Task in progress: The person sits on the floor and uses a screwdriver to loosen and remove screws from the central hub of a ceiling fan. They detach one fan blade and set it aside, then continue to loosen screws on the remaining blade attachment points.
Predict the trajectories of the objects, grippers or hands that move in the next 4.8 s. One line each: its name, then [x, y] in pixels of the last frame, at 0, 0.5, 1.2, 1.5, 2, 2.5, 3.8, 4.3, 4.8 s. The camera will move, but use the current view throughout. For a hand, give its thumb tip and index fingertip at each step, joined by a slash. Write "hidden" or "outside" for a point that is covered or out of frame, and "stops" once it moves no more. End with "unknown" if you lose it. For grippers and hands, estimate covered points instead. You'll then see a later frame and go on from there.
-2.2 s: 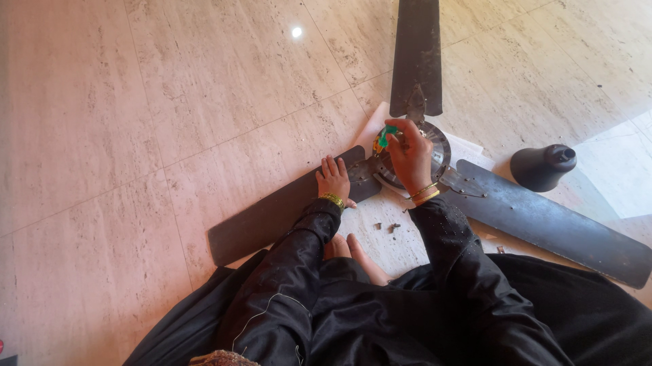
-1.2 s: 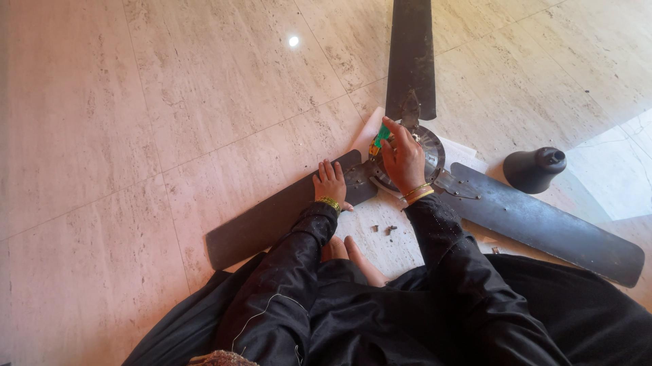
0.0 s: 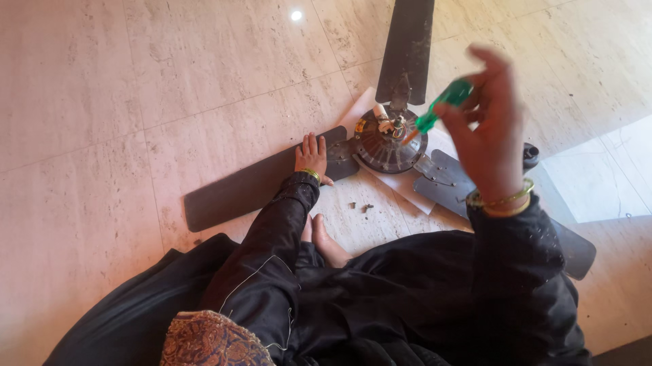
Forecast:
green-handled screwdriver: [433, 114] [435, 175] [423, 174] [420, 175] [423, 181] [425, 181] [428, 184] [428, 184] [435, 183]
left hand: [330, 185]/[320, 135] [329, 185]/[319, 135] [358, 146]/[360, 125] [356, 131]/[358, 132] [368, 133]/[363, 139] [369, 137]/[369, 129] [361, 140]/[361, 141] [368, 131]/[356, 137] [357, 146]/[366, 139]
right hand: [446, 102]/[466, 67] [433, 172]/[444, 160] [432, 170]/[436, 161] [429, 170]/[434, 162] [431, 176]/[436, 166] [433, 176]/[438, 167] [435, 179]/[440, 171] [436, 180]/[442, 171] [444, 179]/[449, 172]

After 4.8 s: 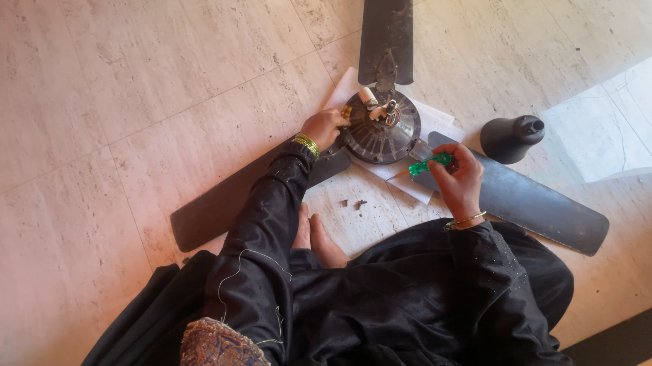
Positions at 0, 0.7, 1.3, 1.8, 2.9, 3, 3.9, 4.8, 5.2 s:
green-handled screwdriver: [422, 167] [422, 165] [418, 166] [414, 170] [477, 152] [487, 154] [556, 140] [522, 183] [497, 161]
dark fan blade: [229, 205] [229, 205] [229, 205] [229, 205] [225, 182] [226, 181] [242, 179] stops
dark fan blade: [517, 196] [517, 196] [517, 196] [517, 196] [517, 196] [517, 196] [529, 184] [533, 142] [291, 103]
small metal screw: hidden hidden [345, 183] [349, 203] hidden hidden hidden hidden hidden
left hand: [339, 132]/[348, 124] [349, 118]/[340, 122] [340, 197]/[343, 197] [346, 184]/[350, 145] [277, 158]/[244, 111] [280, 157]/[247, 109] [436, 203]/[482, 158] [404, 189]/[442, 119] [255, 178]/[229, 109]
right hand: [431, 161]/[435, 153] [433, 160]/[438, 152] [428, 161]/[433, 154] [424, 165]/[428, 157] [493, 146]/[505, 138] [503, 146]/[516, 138] [614, 153]/[598, 155] [573, 192]/[584, 176] [496, 154]/[515, 145]

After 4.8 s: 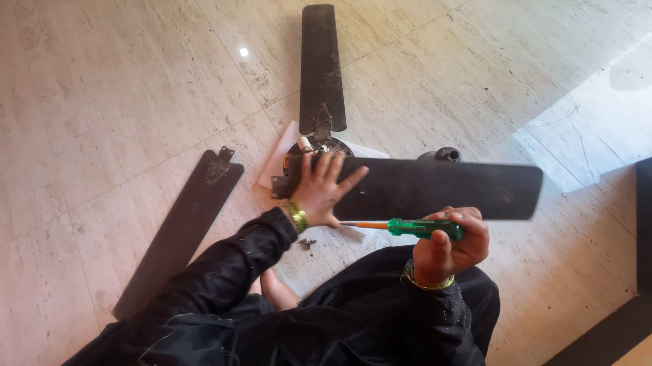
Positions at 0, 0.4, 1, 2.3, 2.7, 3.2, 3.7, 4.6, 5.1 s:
green-handled screwdriver: [403, 227] [400, 206] [366, 207] [357, 200] [365, 195] [367, 189] [364, 180] [364, 184] [354, 185]
dark fan blade: [413, 189] [213, 165] [193, 216] [181, 226] stops
round fan motor hub with blade: [316, 155] [316, 155] [316, 155] [316, 155] [316, 155] [316, 155] [316, 155] [316, 155] [320, 176]
left hand: [340, 235]/[362, 169] [195, 233]/[166, 171] [191, 279]/[156, 234] [308, 255]/[315, 217] [310, 256]/[314, 215] stops
right hand: [441, 233]/[453, 217] [398, 199]/[412, 191] [362, 198]/[372, 190] [351, 193]/[360, 192] [364, 186]/[369, 188] [358, 189]/[365, 185] [367, 183]/[368, 175] [364, 193]/[365, 181] [357, 194]/[355, 179]

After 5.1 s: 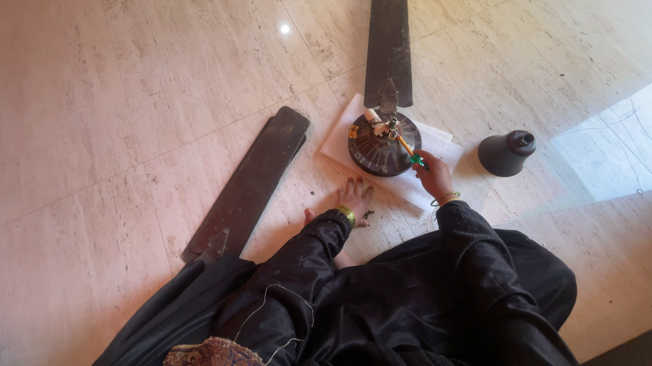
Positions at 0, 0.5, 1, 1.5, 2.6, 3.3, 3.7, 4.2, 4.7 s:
green-handled screwdriver: [414, 157] [410, 150] [411, 156] [408, 158] [422, 144] [413, 135] [441, 129] [428, 124] [428, 125]
right hand: [416, 165]/[415, 151] [405, 158]/[408, 146] [407, 165]/[408, 151] [406, 169]/[407, 153] [431, 151]/[435, 138] [410, 139]/[416, 130] [458, 133]/[461, 127] [441, 130]/[445, 122] [441, 130]/[445, 123]

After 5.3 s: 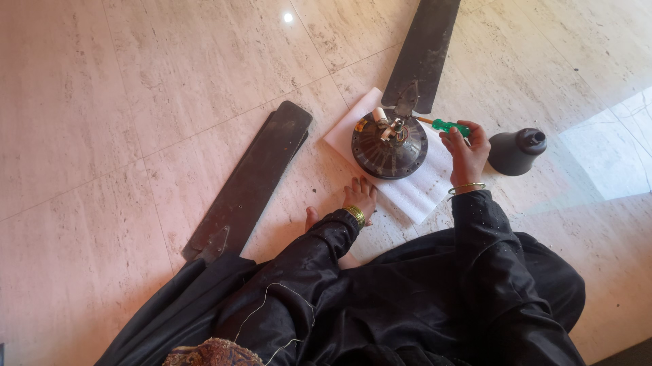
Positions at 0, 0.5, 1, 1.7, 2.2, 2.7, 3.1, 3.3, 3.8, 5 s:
right hand: [454, 128]/[458, 123] [454, 128]/[457, 122] [445, 128]/[448, 120] [429, 137]/[441, 129] [443, 131]/[450, 121] [441, 133]/[449, 121] stops

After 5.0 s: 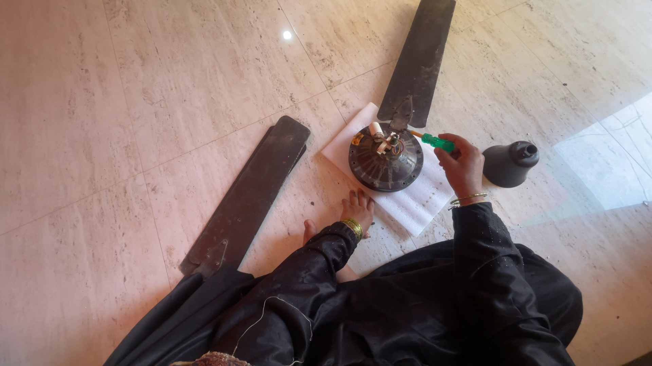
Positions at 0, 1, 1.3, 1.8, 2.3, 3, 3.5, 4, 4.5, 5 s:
green-handled screwdriver: [431, 140] [419, 108] [419, 108] [425, 110] [424, 113] [421, 109] [416, 110] [418, 109] [408, 110] hidden
left hand: [366, 236]/[368, 195] [366, 240]/[368, 200] [367, 239]/[370, 198] [367, 195]/[358, 186] [376, 193]/[350, 162] [379, 184]/[362, 167] [379, 185]/[362, 173] stops
right hand: [438, 149]/[442, 136] [431, 81]/[435, 81] [428, 90]/[424, 91] [430, 84]/[434, 94] [429, 92]/[431, 99] [427, 89]/[434, 106] [417, 105]/[419, 100] [425, 85]/[437, 90] [410, 103]/[408, 93] [404, 99]/[408, 93]

